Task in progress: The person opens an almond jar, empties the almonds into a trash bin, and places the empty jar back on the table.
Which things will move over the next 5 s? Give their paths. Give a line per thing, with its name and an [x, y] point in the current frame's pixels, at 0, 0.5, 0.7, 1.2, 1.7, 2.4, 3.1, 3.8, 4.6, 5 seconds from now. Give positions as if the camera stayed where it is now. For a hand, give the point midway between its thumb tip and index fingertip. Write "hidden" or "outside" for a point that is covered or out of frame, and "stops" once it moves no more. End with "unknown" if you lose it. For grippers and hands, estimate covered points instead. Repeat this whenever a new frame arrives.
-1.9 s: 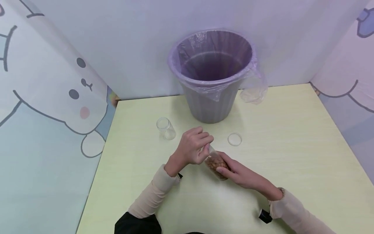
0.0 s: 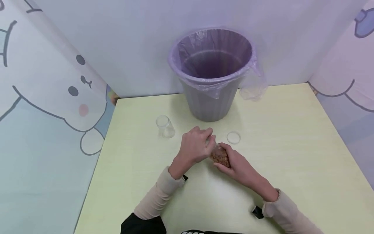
clear plastic almond jar: [219, 155] [220, 150] [223, 149] [226, 148] [224, 147] [227, 146] [229, 147] stops
clear round jar lid: hidden [211, 140] [213, 141] [216, 140] [214, 139] [218, 143] stops
left hand: [210, 141] [217, 137] [217, 141] [217, 140] [215, 140] [219, 144] [216, 146] [217, 146] [214, 149] [214, 145]
right hand: [217, 157] [220, 152] [222, 152] [225, 150] [224, 149] [225, 148] [226, 149] stops

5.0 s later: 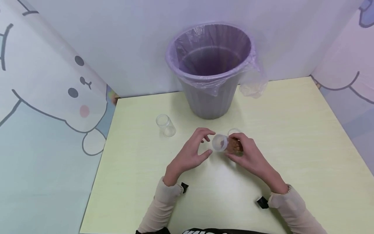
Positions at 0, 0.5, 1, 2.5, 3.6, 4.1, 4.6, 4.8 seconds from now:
clear plastic almond jar: [231, 145] [228, 147] [227, 147] [227, 148] stops
clear round jar lid: [219, 143] [216, 146] [215, 146] [214, 146] [212, 147] stops
right hand: [229, 148] [227, 149] [227, 150] [226, 152] [224, 152] stops

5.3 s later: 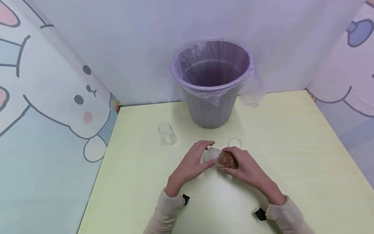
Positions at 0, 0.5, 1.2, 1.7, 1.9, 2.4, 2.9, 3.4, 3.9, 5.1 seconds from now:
clear plastic almond jar: [224, 159] [225, 159] [227, 160] [226, 159] [226, 158] [227, 159] [229, 158] [232, 157] stops
left hand: [217, 154] [216, 160] [219, 157] [218, 159] [218, 158] [215, 154] [215, 155] [213, 154] [210, 153] [209, 160]
right hand: [223, 162] [224, 162] [226, 164] [225, 163] [225, 162] [226, 164] [229, 163] [233, 162] stops

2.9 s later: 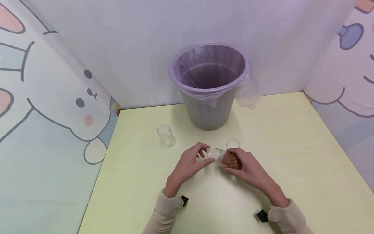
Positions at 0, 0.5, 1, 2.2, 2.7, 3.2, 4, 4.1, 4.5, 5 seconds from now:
clear plastic almond jar: [227, 159] [230, 158] [230, 157] [230, 157] [231, 157] [231, 157] [240, 149] [241, 147] [256, 134] [266, 111]
left hand: [213, 155] [211, 155] [209, 154] [207, 161] [207, 163] [207, 162] [208, 152] [208, 149] [196, 131] [175, 100]
right hand: [227, 163] [231, 162] [231, 161] [231, 161] [231, 161] [232, 161] [241, 154] [243, 151] [256, 138] [269, 115]

